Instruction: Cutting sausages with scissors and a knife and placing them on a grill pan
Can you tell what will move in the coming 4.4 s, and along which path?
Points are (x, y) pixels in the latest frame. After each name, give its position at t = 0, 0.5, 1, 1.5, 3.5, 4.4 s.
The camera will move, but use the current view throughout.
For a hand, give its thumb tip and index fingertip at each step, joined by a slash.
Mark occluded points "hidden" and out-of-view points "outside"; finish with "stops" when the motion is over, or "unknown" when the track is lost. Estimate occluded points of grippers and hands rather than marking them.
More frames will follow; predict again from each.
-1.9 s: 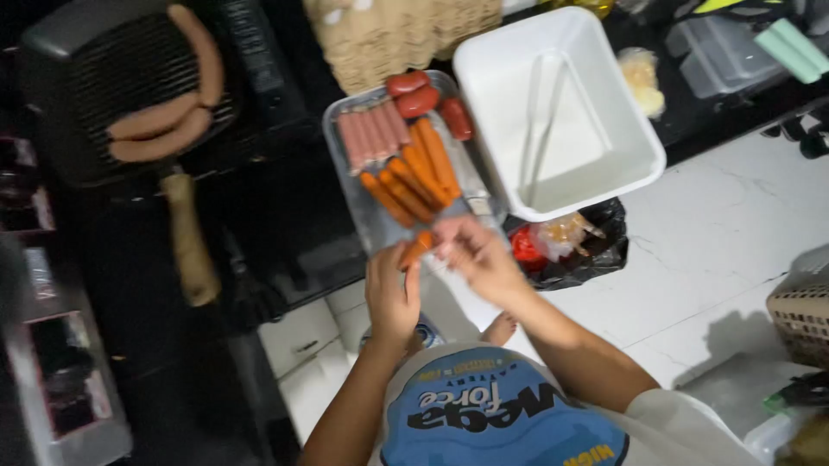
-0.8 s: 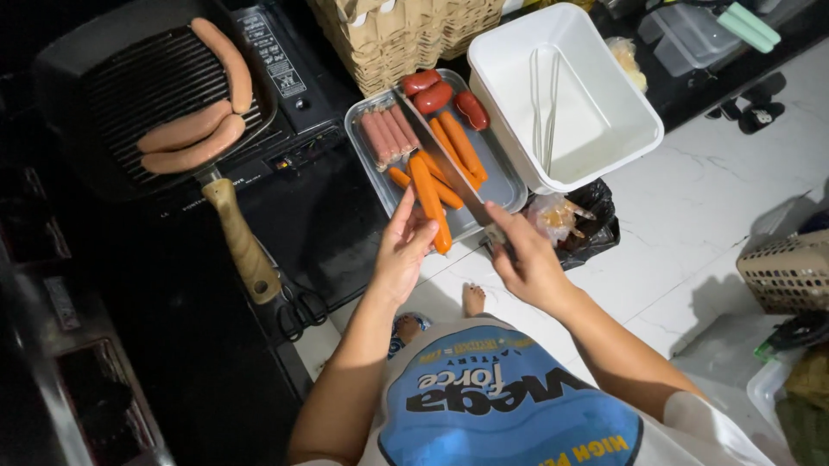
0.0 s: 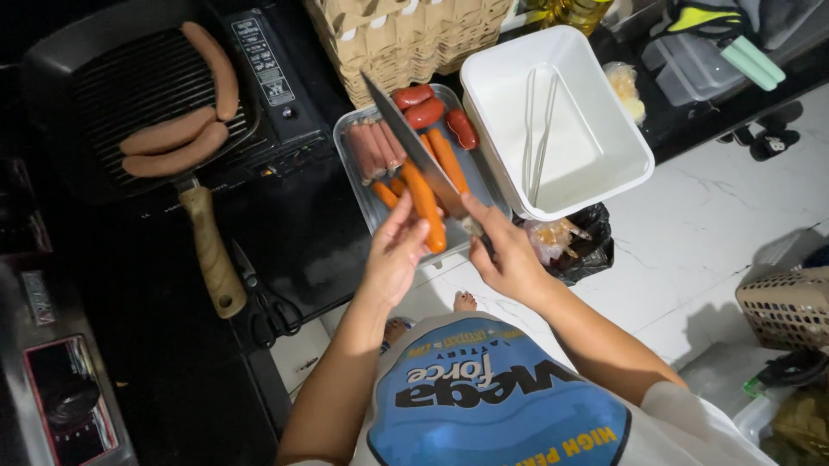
large kitchen knife: (425, 160) (428, 166) (453, 136) (456, 137) (508, 144) (450, 156)
orange sausage: (425, 206) (423, 188) (410, 159) (436, 173) (153, 39) (153, 39)
left hand: (425, 223)/(409, 187) (423, 196)/(402, 167) (421, 180)/(408, 151) (428, 192)/(420, 163) (438, 188)/(449, 171) (446, 205)/(431, 167)
right hand: (470, 236)/(460, 194) (469, 238)/(457, 196) (498, 226)/(490, 183) (498, 222)/(492, 180) (518, 239)/(531, 193) (486, 237)/(484, 198)

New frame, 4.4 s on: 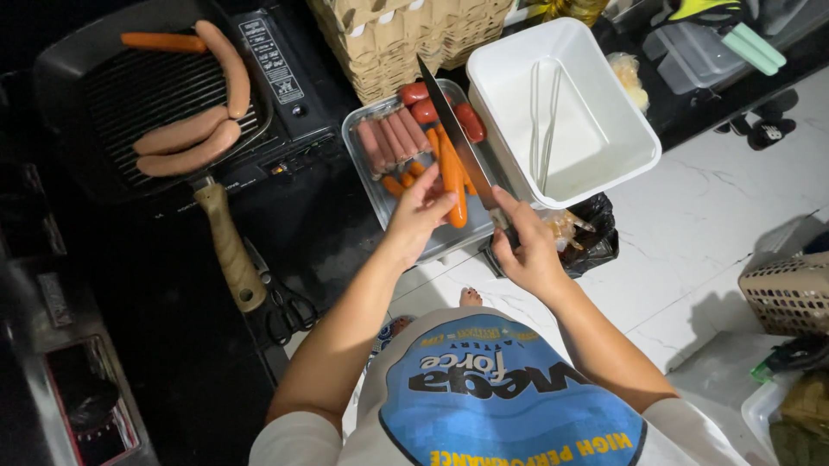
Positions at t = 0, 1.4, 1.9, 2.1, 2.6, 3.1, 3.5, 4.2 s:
large kitchen knife: (464, 150) (463, 162) (491, 154) (484, 154) (476, 145) (464, 141) (443, 160) (499, 137)
orange sausage: (452, 181) (458, 185) (444, 170) (450, 172) (469, 201) (463, 183) (442, 175) (169, 49)
left hand: (458, 199)/(442, 163) (468, 193)/(444, 160) (445, 181)/(436, 152) (443, 182)/(443, 159) (464, 205)/(455, 175) (456, 186)/(445, 159) (437, 175)/(421, 154) (356, 80)/(350, 68)
right hand: (499, 229)/(497, 191) (492, 243)/(489, 198) (518, 248)/(520, 203) (513, 245)/(514, 200) (503, 230)/(503, 184) (496, 231)/(495, 184) (484, 243)/(478, 199) (519, 227)/(524, 182)

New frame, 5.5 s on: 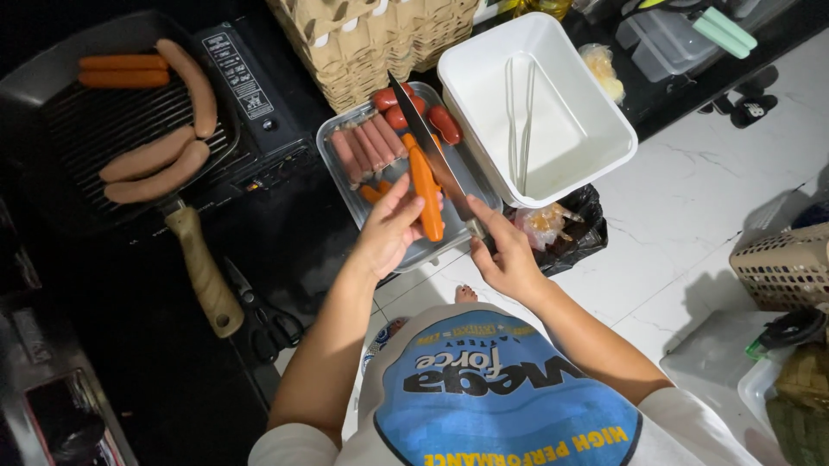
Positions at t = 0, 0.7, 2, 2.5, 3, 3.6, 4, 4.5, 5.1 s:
large kitchen knife: (438, 163) (423, 168) (509, 160) (516, 144) (450, 140) (427, 146) (414, 144) (458, 115) (474, 136)
orange sausage: (425, 192) (424, 199) (498, 165) (451, 161) (440, 181) (422, 177) (400, 155) (100, 88) (153, 90)
orange sausage: (386, 188) (386, 188) (386, 188) (386, 188) (386, 188) (386, 188) (386, 188) (386, 188) (414, 206)
left hand: (422, 199)/(414, 170) (423, 200)/(406, 170) (496, 172)/(488, 121) (438, 166)/(438, 152) (436, 183)/(437, 162) (419, 179)/(417, 157) (406, 155)/(404, 143) (222, 100)/(210, 76) (405, 206)/(415, 196)
right hand: (475, 239)/(469, 196) (465, 240)/(457, 196) (506, 235)/(522, 187) (527, 235)/(537, 189) (486, 228)/(484, 183) (465, 229)/(459, 182) (454, 231)/(444, 183) (489, 213)/(492, 162) (498, 227)/(505, 178)

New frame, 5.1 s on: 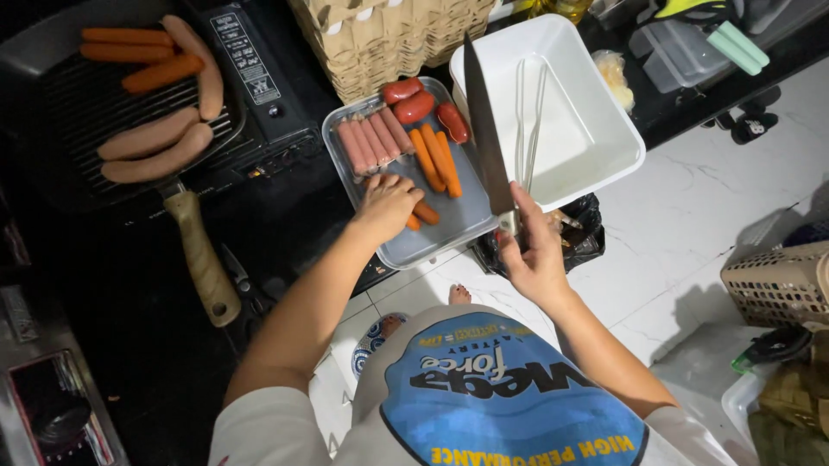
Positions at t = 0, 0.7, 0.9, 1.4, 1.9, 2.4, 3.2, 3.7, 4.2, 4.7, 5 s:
large kitchen knife: (487, 142) (450, 168) (446, 156) (439, 164) (440, 161) (453, 152) (427, 156) (424, 151) (454, 127) (482, 138) (455, 146)
orange sausage: (420, 207) (426, 181) (449, 211) (442, 204) (446, 192) (415, 181) (432, 204) (427, 186) (164, 104) (151, 101) (151, 101)
left hand: (409, 207)/(420, 197) (427, 194)/(421, 165) (445, 217)/(438, 185) (441, 213)/(432, 185) (441, 199)/(429, 171) (411, 181)/(404, 161) (421, 197)/(419, 184) (410, 171)/(409, 157) (207, 98)/(174, 42) (385, 215)/(390, 195) (381, 223)/(390, 215)
right hand: (505, 235)/(516, 187) (483, 247)/(480, 202) (477, 235)/(472, 192) (477, 247)/(473, 203) (479, 247)/(472, 204) (490, 247)/(487, 200) (467, 242)/(458, 196) (467, 241)/(456, 190) (492, 227)/(491, 180) (508, 233)/(513, 186) (493, 240)/(493, 190)

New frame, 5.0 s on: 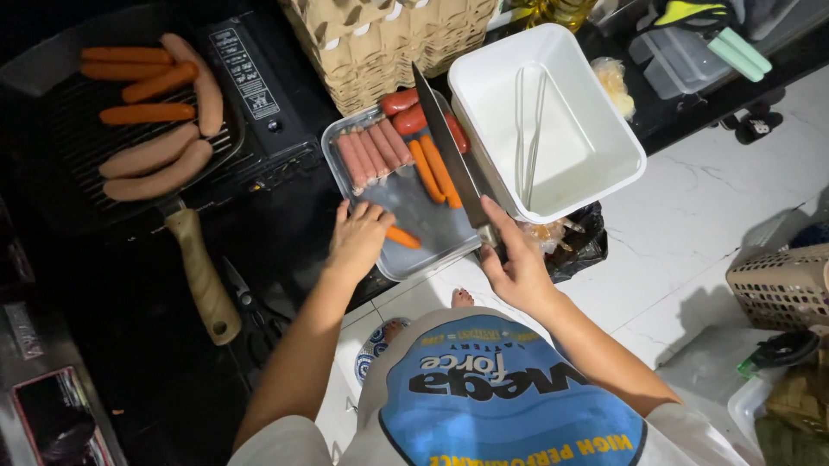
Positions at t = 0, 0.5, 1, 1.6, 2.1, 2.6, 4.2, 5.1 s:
large kitchen knife: (452, 157) (430, 183) (427, 184) (433, 178) (430, 182) (448, 181) (438, 170) (493, 152)
orange sausage: (394, 233) (408, 211) (430, 233) (447, 230) (445, 219) (411, 203) (150, 132) (137, 124)
left hand: (381, 230)/(390, 223) (422, 232)/(401, 192) (445, 249)/(419, 204) (452, 233)/(424, 193) (450, 217)/(422, 179) (404, 201)/(397, 174) (169, 131)/(164, 54) (438, 161)/(441, 164)
right hand: (491, 250)/(491, 201) (468, 261)/(459, 213) (467, 259)/(456, 217) (471, 261)/(459, 213) (479, 262)/(466, 217) (492, 269)/(485, 223) (482, 258)/(477, 212) (514, 251)/(521, 207)

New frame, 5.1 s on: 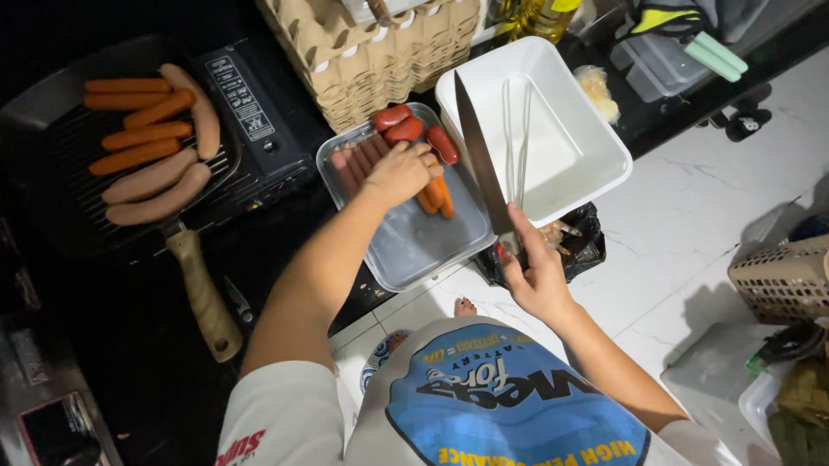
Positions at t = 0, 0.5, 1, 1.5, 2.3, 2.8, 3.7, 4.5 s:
large kitchen knife: (481, 162) (474, 182) (492, 188) (504, 197) (491, 178) (441, 180) (434, 181) (446, 185)
orange sausage: (431, 189) (426, 190) (421, 187) (420, 187) (431, 187) (443, 225) (444, 218) (411, 195)
left hand: (431, 173)/(434, 176) (432, 184)/(430, 184) (425, 174)/(428, 178) (419, 171)/(425, 176) (433, 191)/(426, 163) (450, 242)/(426, 199) (455, 232)/(426, 194) (418, 203)/(405, 180)
right hand: (507, 257)/(511, 214) (502, 261)/(497, 217) (527, 271)/(523, 224) (525, 277)/(528, 230) (512, 258)/(515, 211) (478, 253)/(470, 210) (477, 259)/(466, 216) (488, 273)/(483, 226)

